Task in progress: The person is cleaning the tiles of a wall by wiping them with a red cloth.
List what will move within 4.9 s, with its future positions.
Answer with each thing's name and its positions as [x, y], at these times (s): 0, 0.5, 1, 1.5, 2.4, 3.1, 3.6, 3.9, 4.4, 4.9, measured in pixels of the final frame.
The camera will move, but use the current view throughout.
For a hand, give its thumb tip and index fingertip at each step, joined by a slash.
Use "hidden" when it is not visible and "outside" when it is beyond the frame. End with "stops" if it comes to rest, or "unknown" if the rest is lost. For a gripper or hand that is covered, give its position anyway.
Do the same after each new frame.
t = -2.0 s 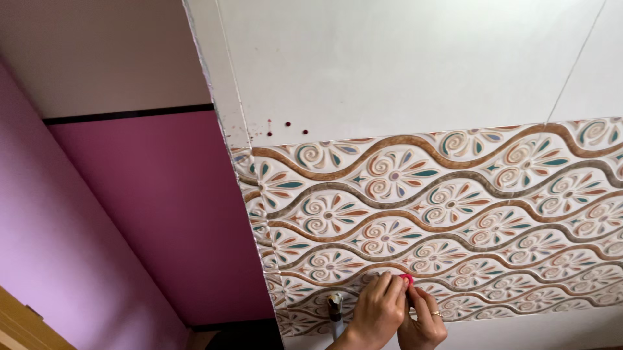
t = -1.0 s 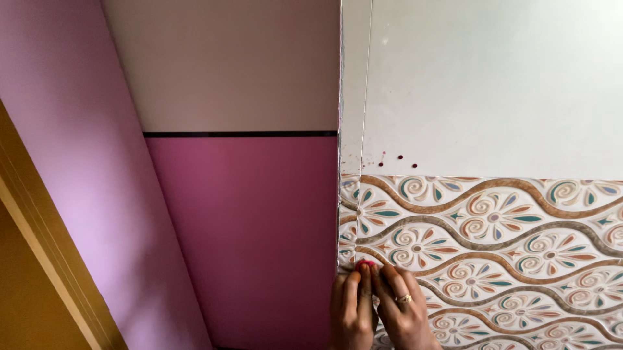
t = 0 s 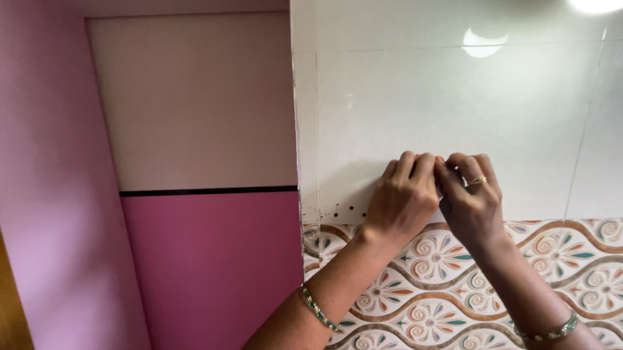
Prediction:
red cloth: [437, 162] [496, 97] [498, 144] [544, 79] [573, 168] [494, 321] outside outside [538, 279] outside
left hand: [424, 176]/[425, 166] [473, 91]/[472, 90] [482, 147]/[479, 147] [515, 83]/[512, 95] [543, 173]/[543, 180] [487, 336]/[488, 328] outside outside [530, 284]/[527, 279] outside
right hand: [443, 174]/[437, 158] [498, 103]/[486, 96] [509, 154]/[498, 142] [564, 81]/[556, 76] [593, 178]/[586, 162] [510, 342]/[512, 324] outside outside [558, 301]/[549, 278] outside

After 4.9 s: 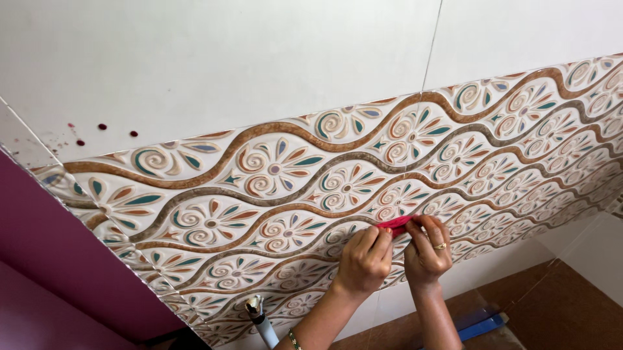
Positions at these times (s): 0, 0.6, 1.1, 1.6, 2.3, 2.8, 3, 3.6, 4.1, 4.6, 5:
red cloth: [397, 225] [376, 268] [354, 297] [308, 251] [305, 275] [311, 289] [313, 295] [332, 286] [341, 242] [346, 267] [347, 285]
left hand: [387, 235]/[385, 234] [370, 277]/[370, 276] [344, 305]/[343, 306] [290, 269]/[292, 254] [296, 288]/[298, 278] [304, 297]/[306, 291] [307, 307]/[309, 300] [320, 301]/[321, 291] [337, 254]/[336, 241] [345, 273]/[344, 267] [345, 294]/[345, 288]
right hand: [417, 234]/[410, 223] [390, 275]/[387, 268] [364, 302]/[361, 298] [339, 257]/[327, 248] [320, 285]/[312, 276] [326, 297]/[317, 287] [326, 302]/[317, 293] [355, 290]/[349, 285] [357, 256]/[350, 241] [357, 276]/[354, 268] [357, 294]/[355, 288]

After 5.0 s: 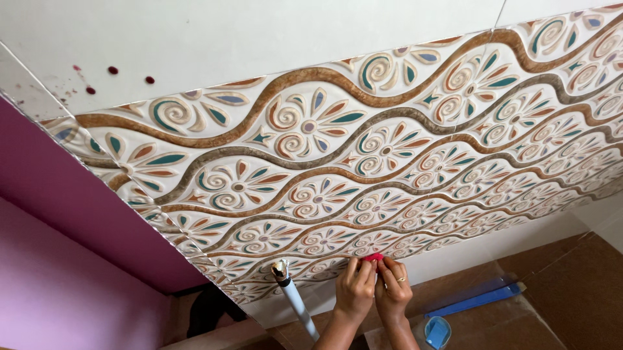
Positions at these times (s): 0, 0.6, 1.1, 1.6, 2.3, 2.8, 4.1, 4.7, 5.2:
red cloth: [373, 259] [359, 265] [267, 145] [293, 217] [173, 148] [200, 217] [248, 274] [259, 288] [231, 224]
left hand: [371, 267]/[371, 261] [353, 277]/[354, 266] [275, 181]/[263, 149] [294, 243]/[286, 220] [192, 188]/[170, 159] [203, 241]/[199, 220] [255, 287]/[249, 276] [260, 300]/[259, 290] [235, 245]/[229, 230]
right hand: [383, 268]/[381, 261] [377, 273]/[373, 265] [300, 164]/[285, 146] [319, 229]/[307, 217] [226, 163]/[191, 133] [237, 224]/[212, 211] [265, 284]/[254, 270] [270, 293]/[262, 286] [252, 239]/[237, 223]

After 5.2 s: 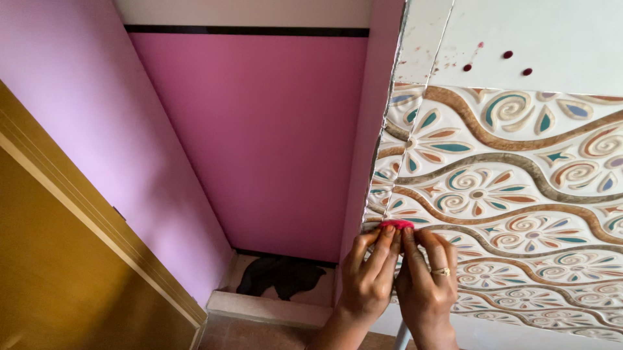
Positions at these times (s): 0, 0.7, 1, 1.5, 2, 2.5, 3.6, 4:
red cloth: [396, 225] [364, 275] [361, 289] [447, 199] [528, 177] outside [387, 253] [368, 269]
left hand: [394, 247]/[395, 230] [360, 294]/[362, 277] [357, 306]/[361, 292] [419, 235]/[432, 207] [529, 236]/[532, 205] outside [384, 269]/[385, 256] [366, 284]/[368, 270]
right hand: [409, 248]/[407, 227] [373, 293]/[372, 277] [369, 304]/[367, 290] [471, 237]/[467, 197] [545, 212]/[548, 179] outside [400, 269]/[399, 255] [379, 280]/[379, 270]

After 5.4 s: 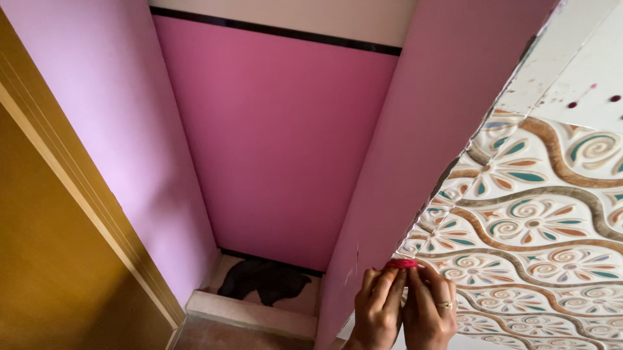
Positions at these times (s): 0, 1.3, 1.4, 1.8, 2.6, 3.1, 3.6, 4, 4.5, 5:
red cloth: [402, 264] [518, 167] [517, 116] [435, 217] [379, 294] [489, 251] [534, 166] [432, 254] [383, 288] [365, 306]
left hand: [401, 286]/[401, 268] [499, 204]/[517, 169] [502, 160]/[515, 123] [430, 251]/[434, 220] [379, 306]/[383, 294] [456, 272]/[478, 255] [520, 204]/[531, 180] [430, 280]/[432, 255] [383, 300]/[382, 290] [361, 314]/[366, 306]
right hand: [413, 277]/[414, 266] [538, 189]/[540, 169] [537, 153]/[539, 130] [449, 254]/[453, 224] [397, 300]/[398, 288] [515, 269]/[520, 254] [539, 194]/[554, 178] [448, 266]/[446, 258] [397, 298]/[391, 288] [377, 314]/[373, 307]

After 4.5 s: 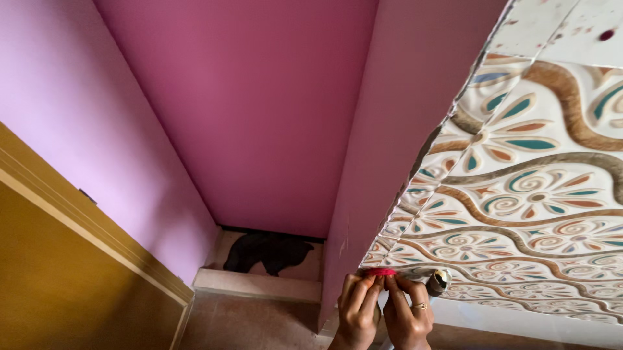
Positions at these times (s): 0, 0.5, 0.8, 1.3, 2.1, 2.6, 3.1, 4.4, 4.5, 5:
red cloth: [381, 272] [365, 288] [369, 289] [364, 276] [361, 298] [379, 279] [377, 289] [492, 282] [479, 289] [473, 317]
left hand: [381, 285]/[380, 275] [361, 297]/[365, 289] [362, 300]/[366, 293] [361, 284]/[362, 282] [355, 305]/[358, 302] [374, 291]/[377, 283] [369, 300]/[371, 299] [493, 300]/[496, 291] [481, 307]/[484, 300] [467, 335]/[476, 327]
right hand: [397, 282]/[390, 273] [378, 295]/[374, 288] [378, 299]/[375, 292] [379, 284]/[373, 279] [368, 308]/[365, 301] [389, 287]/[386, 284] [381, 304]/[381, 298] [496, 291]/[506, 287] [484, 297]/[492, 294] [476, 324]/[479, 318]

